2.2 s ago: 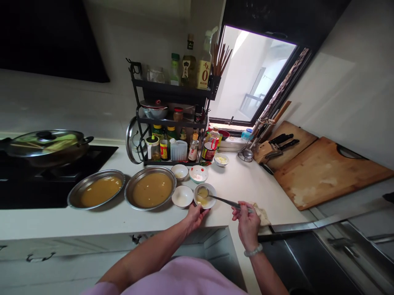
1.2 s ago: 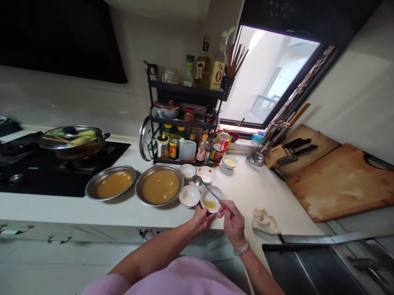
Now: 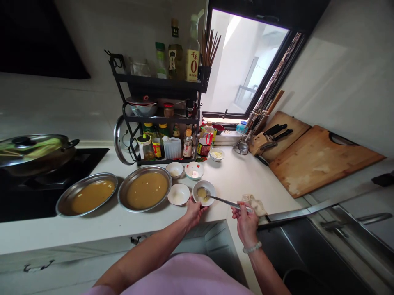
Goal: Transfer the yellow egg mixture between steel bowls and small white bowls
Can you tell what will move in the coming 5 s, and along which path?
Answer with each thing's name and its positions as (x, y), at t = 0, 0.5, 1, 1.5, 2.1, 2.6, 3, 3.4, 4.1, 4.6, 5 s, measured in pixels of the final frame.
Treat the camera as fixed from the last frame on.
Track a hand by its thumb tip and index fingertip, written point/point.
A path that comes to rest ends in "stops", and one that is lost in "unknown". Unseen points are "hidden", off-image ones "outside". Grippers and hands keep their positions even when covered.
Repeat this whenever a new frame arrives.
steel ladle with dark handle: (223, 201) (223, 190) (186, 183) (148, 198) (62, 214) (50, 209) (58, 201) (48, 205) (50, 203) (77, 193) (93, 191)
left hand: (203, 201)/(197, 192) (203, 198)/(198, 191) (185, 205)/(185, 207) (149, 192)/(153, 194) (70, 218)/(66, 220) (38, 219)/(49, 210) (46, 202)/(52, 200) (27, 212)/(37, 206) (25, 212)/(33, 207) (55, 198)/(64, 195) (84, 193)/(91, 191)
right hand: (240, 202)/(239, 203) (240, 191)/(239, 192) (200, 181)/(198, 182) (151, 208)/(137, 202) (114, 216)/(112, 208) (127, 207)/(132, 202) (139, 199)/(146, 196) (150, 203)/(154, 202) (150, 201)/(157, 205) stops

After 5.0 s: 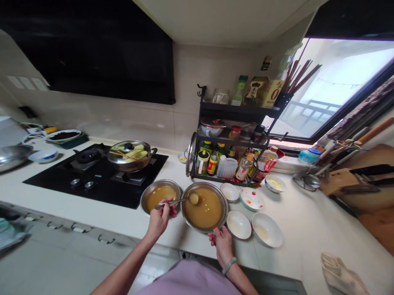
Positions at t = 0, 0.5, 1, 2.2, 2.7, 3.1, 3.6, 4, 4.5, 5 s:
steel ladle with dark handle: (176, 202) (154, 199) (145, 207) (168, 202) (148, 212) (143, 206) (164, 201) (180, 214) (147, 212) (142, 210)
left hand: (172, 203)/(173, 201) (148, 206)/(151, 201) (134, 211)/(138, 208) (159, 210)/(163, 203) (139, 214)/(143, 211) (131, 211)/(136, 208) (152, 202)/(156, 200) (175, 220)/(179, 213) (142, 216)/(145, 212) (131, 215)/(135, 212)
right hand: (214, 224)/(217, 230) (216, 229)/(217, 231) (220, 237)/(220, 237) (221, 239)/(220, 238) stops

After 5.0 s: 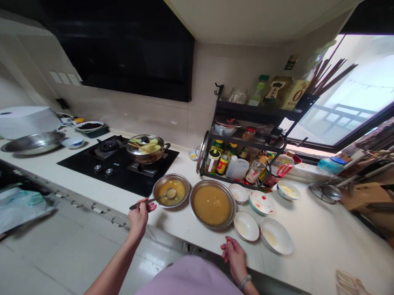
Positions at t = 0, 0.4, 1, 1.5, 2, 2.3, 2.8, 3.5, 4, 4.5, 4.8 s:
steel ladle with dark handle: (155, 199) (164, 195) (188, 203) (164, 200) (157, 198) (160, 195) (187, 198) (156, 195) (157, 198) (164, 193) (183, 197)
left hand: (145, 202)/(148, 199) (152, 197)/(156, 195) (181, 209)/(186, 203) (157, 201)/(160, 199) (147, 200)/(151, 197) (148, 197)/(152, 195) (179, 198)/(182, 197) (152, 198)/(155, 195) (147, 199)/(150, 197) (152, 194)/(157, 192) (172, 196)/(175, 195)

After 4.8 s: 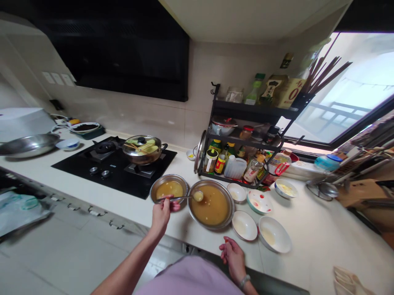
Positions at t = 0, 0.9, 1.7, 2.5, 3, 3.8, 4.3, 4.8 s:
steel ladle with dark handle: (180, 197) (160, 199) (156, 196) (184, 199) (160, 200) (160, 195) (186, 198) (161, 191)
left hand: (169, 197)/(172, 196) (156, 202)/(158, 199) (145, 199)/(150, 196) (178, 205)/(181, 199) (155, 202)/(157, 199) (148, 197)/(153, 195) (181, 202)/(185, 198) (157, 195)/(159, 191)

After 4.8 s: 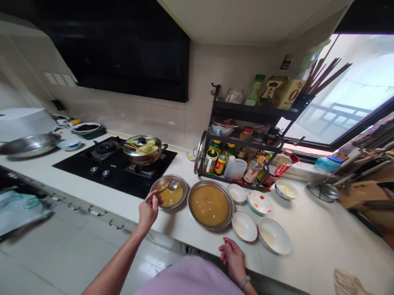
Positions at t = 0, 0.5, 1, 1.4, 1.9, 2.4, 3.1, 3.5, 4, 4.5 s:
steel ladle with dark handle: (161, 191) (159, 196) (159, 195) (172, 194) (183, 197) (163, 197) (159, 195) (174, 194) (184, 197) (164, 199)
left hand: (156, 195)/(159, 191) (150, 197)/(153, 194) (148, 197)/(152, 194) (161, 194)/(165, 193) (176, 203)/(180, 197) (157, 200)/(160, 197) (148, 196)/(152, 193) (163, 194)/(167, 193) (177, 204)/(181, 197) (160, 201)/(161, 198)

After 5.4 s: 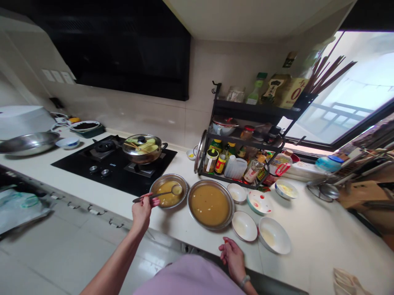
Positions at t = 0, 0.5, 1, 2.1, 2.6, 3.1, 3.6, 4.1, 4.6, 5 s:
steel ladle with dark handle: (159, 194) (183, 197) (164, 190) (159, 195) (171, 193) (189, 201) (160, 195) (159, 197) (164, 194) (185, 199)
left hand: (148, 196)/(153, 193) (177, 199)/(180, 196) (157, 193)/(160, 190) (147, 197)/(152, 193) (160, 194)/(164, 192) (185, 207)/(188, 200) (158, 199)/(160, 195) (148, 198)/(152, 194) (153, 195)/(157, 192) (178, 202)/(182, 198)

